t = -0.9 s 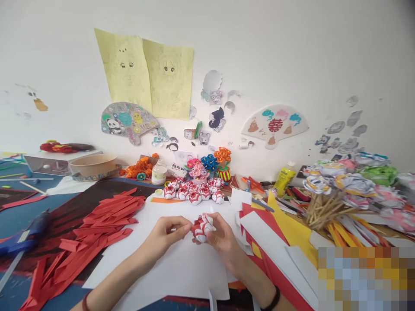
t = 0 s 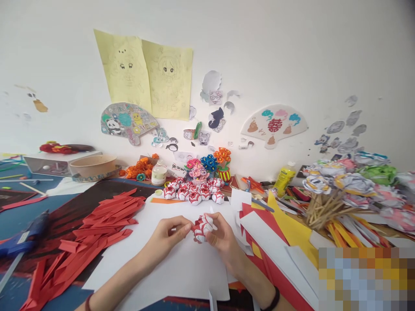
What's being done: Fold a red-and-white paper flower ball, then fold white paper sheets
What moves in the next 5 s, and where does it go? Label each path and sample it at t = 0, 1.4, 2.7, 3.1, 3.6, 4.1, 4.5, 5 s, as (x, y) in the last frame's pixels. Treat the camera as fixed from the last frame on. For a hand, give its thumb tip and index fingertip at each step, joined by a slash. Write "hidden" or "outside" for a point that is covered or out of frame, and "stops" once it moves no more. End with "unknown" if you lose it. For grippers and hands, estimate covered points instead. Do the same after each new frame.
left hand: (194, 225)/(197, 234) (191, 231)/(192, 236) (195, 229)/(191, 235) (192, 228)/(189, 238) (190, 227)/(191, 231) (190, 235)/(194, 241) (192, 235)/(193, 242) (195, 236)/(195, 243)
right hand: (206, 231)/(206, 219) (198, 243)/(208, 223) (202, 240)/(206, 222) (209, 227)/(198, 213) (210, 231)/(200, 216) (205, 235)/(201, 216) (203, 233)/(195, 225) (206, 227)/(194, 235)

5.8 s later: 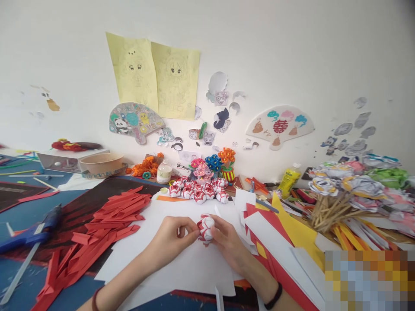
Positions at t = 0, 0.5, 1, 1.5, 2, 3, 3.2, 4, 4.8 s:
right hand: (211, 226)/(203, 217) (205, 237)/(208, 224) (205, 239)/(210, 225) (210, 233)/(206, 220) (215, 233)/(205, 220) (212, 232)/(207, 218) (211, 231)/(207, 218) (207, 236)/(208, 221) (213, 230)/(213, 216)

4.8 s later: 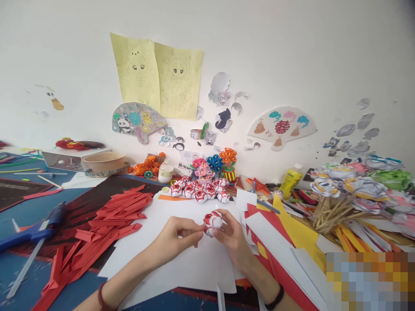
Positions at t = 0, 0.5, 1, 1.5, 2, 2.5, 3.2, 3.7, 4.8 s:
red-and-white paper flower ball: (213, 224) (208, 232) stops
left hand: (205, 232)/(206, 243) (201, 230)/(203, 235) (201, 232)/(203, 239) (202, 234)/(203, 240) (201, 234)/(203, 241) (203, 233)/(205, 239) (204, 234)/(202, 241) (204, 232)/(200, 241) (204, 230)/(204, 236)
right hand: (214, 229)/(215, 215) (215, 232)/(204, 219) (214, 232)/(204, 219) (215, 231)/(204, 220) (214, 233)/(204, 220) (215, 231)/(205, 218) (214, 233)/(203, 222) stops

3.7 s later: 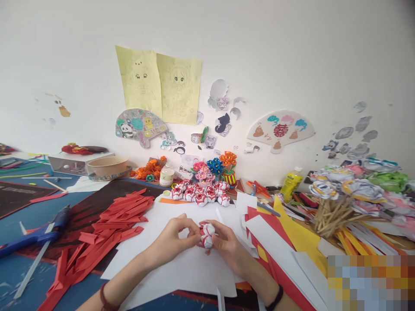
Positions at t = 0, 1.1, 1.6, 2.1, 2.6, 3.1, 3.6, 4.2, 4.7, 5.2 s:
right hand: (212, 236)/(202, 225) (216, 228)/(203, 222) (215, 225)/(203, 231) (214, 230)/(203, 221) (211, 232)/(202, 219) (205, 240)/(201, 218) (208, 238)/(202, 218) stops

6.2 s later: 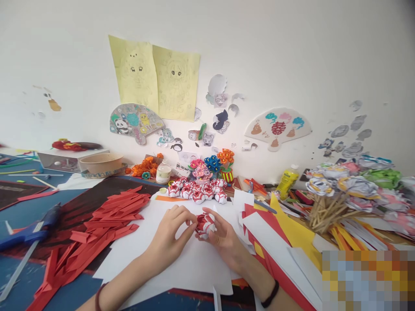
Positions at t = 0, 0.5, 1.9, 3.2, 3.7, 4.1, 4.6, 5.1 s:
left hand: (195, 224)/(197, 228) (201, 233)/(200, 237) (196, 223)/(195, 226) (200, 229)/(199, 237) (198, 229)/(200, 237) (192, 229)/(191, 237) (192, 232)/(193, 236) (192, 233)/(193, 237)
right hand: (211, 231)/(205, 208) (205, 241)/(201, 212) (210, 231)/(202, 209) (210, 223)/(208, 207) (206, 230)/(204, 213) (203, 231)/(205, 215) (202, 232)/(207, 214) (201, 234)/(206, 216)

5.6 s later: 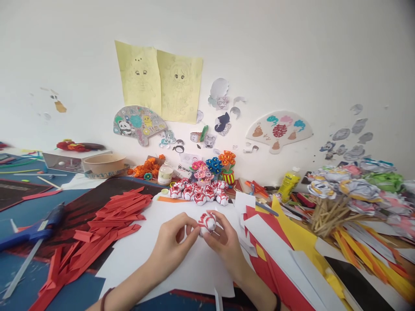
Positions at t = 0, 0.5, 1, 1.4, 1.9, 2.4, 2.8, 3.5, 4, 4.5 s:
right hand: (206, 233)/(210, 214) (207, 234)/(207, 212) (206, 233)/(207, 212) (206, 231)/(206, 213) (208, 231)/(207, 215) (208, 232)/(205, 216) (207, 233)/(203, 216) (204, 235)/(204, 219) (207, 233)/(204, 218) (205, 235)/(200, 220)

